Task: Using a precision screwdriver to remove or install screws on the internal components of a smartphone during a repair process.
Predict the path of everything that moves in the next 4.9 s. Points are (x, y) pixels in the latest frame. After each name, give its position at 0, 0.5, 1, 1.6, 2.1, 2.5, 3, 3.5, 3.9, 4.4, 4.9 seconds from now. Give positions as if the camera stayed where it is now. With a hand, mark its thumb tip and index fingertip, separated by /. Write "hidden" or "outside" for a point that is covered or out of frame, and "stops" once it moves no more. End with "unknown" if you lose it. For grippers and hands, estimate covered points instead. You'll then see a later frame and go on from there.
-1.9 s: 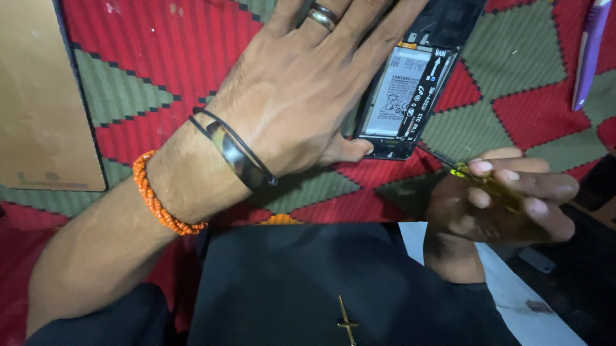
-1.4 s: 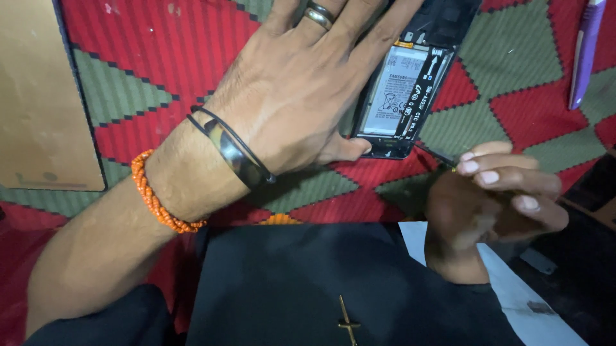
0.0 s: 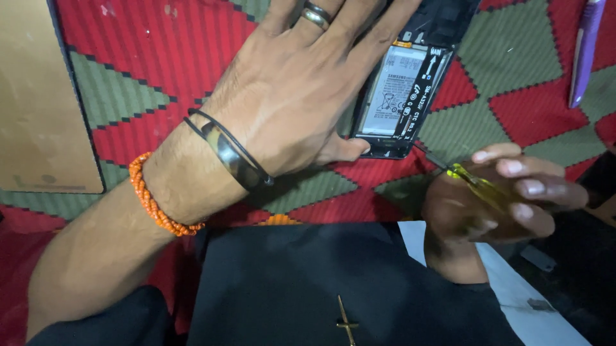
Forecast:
left hand: (380, 148)/outside (368, 153)/outside (370, 149)/outside (370, 152)/outside stops
right hand: (491, 216)/(511, 204) (479, 206)/(504, 208) (500, 194)/(518, 203) (475, 206)/(507, 209) (499, 201)/(527, 204) (490, 206)/(534, 203) (493, 212)/(523, 202) (485, 204)/(506, 208) (487, 192)/(537, 204) (505, 223)/(521, 198) (493, 193)/(523, 202)

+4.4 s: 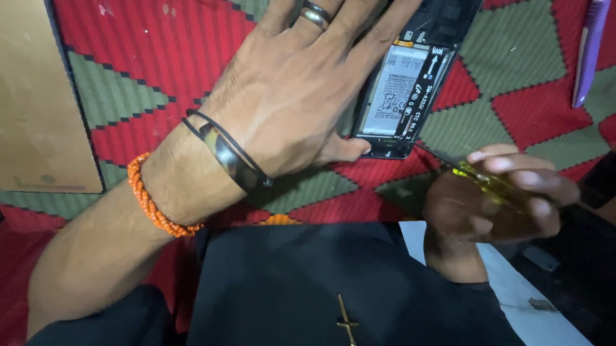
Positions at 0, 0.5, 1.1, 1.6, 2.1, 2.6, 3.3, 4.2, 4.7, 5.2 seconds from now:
yellow-handled precision screwdriver: (473, 174) (473, 177) (487, 185) (426, 188) (428, 188) (419, 198) stops
left hand: (368, 153)/outside (370, 156)/outside (370, 157)/outside (371, 153)/outside (370, 153)/outside (364, 130)/(396, 1) (358, 134)/outside (362, 135)/outside (361, 137)/outside (360, 134)/outside
right hand: (508, 224)/(525, 200) (496, 194)/(526, 203) (545, 242)/(562, 217) (457, 221)/(466, 220) (453, 211)/(466, 217) (431, 201)/(444, 232) (426, 197)/(455, 226) (421, 218)/(454, 228) (434, 215)/(444, 233) (428, 214)/(456, 231)

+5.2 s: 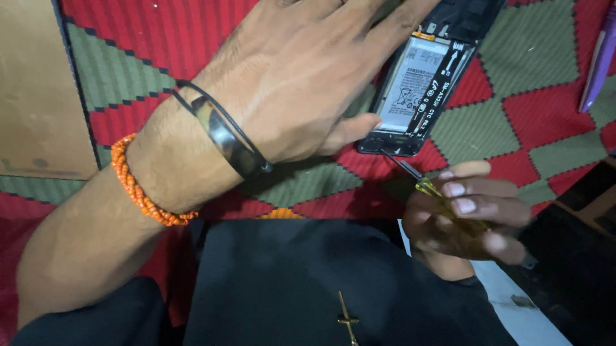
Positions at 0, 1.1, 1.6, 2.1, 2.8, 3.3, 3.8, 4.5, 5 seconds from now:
right hand: (445, 214)/(475, 233) (424, 212)/(456, 242) (447, 222)/(459, 243) (452, 218)/(471, 235) (477, 195)/(475, 201) (450, 222)/(478, 230) (445, 229)/(483, 240) (453, 214)/(466, 231) (452, 211)/(490, 237)

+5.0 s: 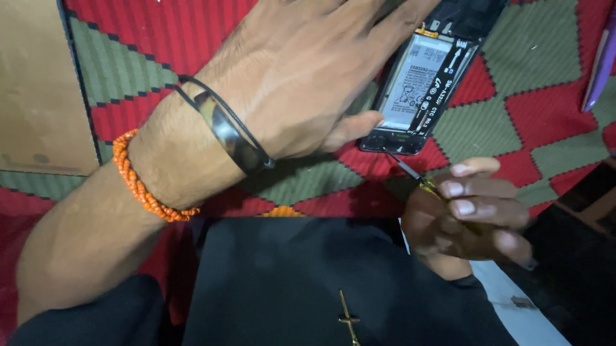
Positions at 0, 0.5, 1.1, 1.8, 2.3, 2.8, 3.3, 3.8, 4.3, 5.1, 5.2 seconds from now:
yellow-handled precision screwdriver: (437, 192) (431, 199) (436, 194) (437, 194) (462, 201) (418, 188) (411, 192) (399, 193) stops
right hand: (453, 208)/(490, 233) (454, 232)/(460, 237) (450, 234)/(468, 236) (439, 212)/(475, 234) (466, 242)/(515, 241) (432, 207)/(459, 224) (418, 197)/(443, 228) (399, 203)/(436, 226) (408, 222)/(429, 234) (422, 217)/(443, 235) (423, 234)/(441, 230)

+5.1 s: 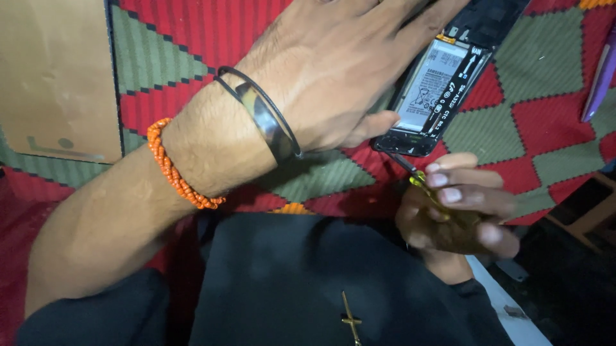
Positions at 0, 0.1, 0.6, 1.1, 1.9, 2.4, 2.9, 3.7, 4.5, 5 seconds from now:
right hand: (443, 211)/(465, 227) (444, 227)/(464, 222) (431, 229)/(448, 234) (447, 226)/(452, 233) (439, 212)/(452, 231) (438, 214)/(485, 233) (440, 222)/(457, 229) (434, 230)/(455, 238) (443, 235)/(459, 228) (451, 220)/(466, 233)

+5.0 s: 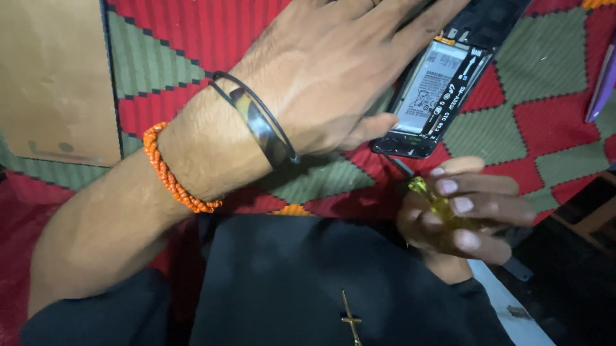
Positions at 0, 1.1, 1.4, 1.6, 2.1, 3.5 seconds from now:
right hand: (450, 224)/(464, 238) (443, 225)/(450, 237) (452, 231)/(455, 234) (448, 228)/(488, 235) (435, 236)/(460, 233) (445, 217)/(489, 239)

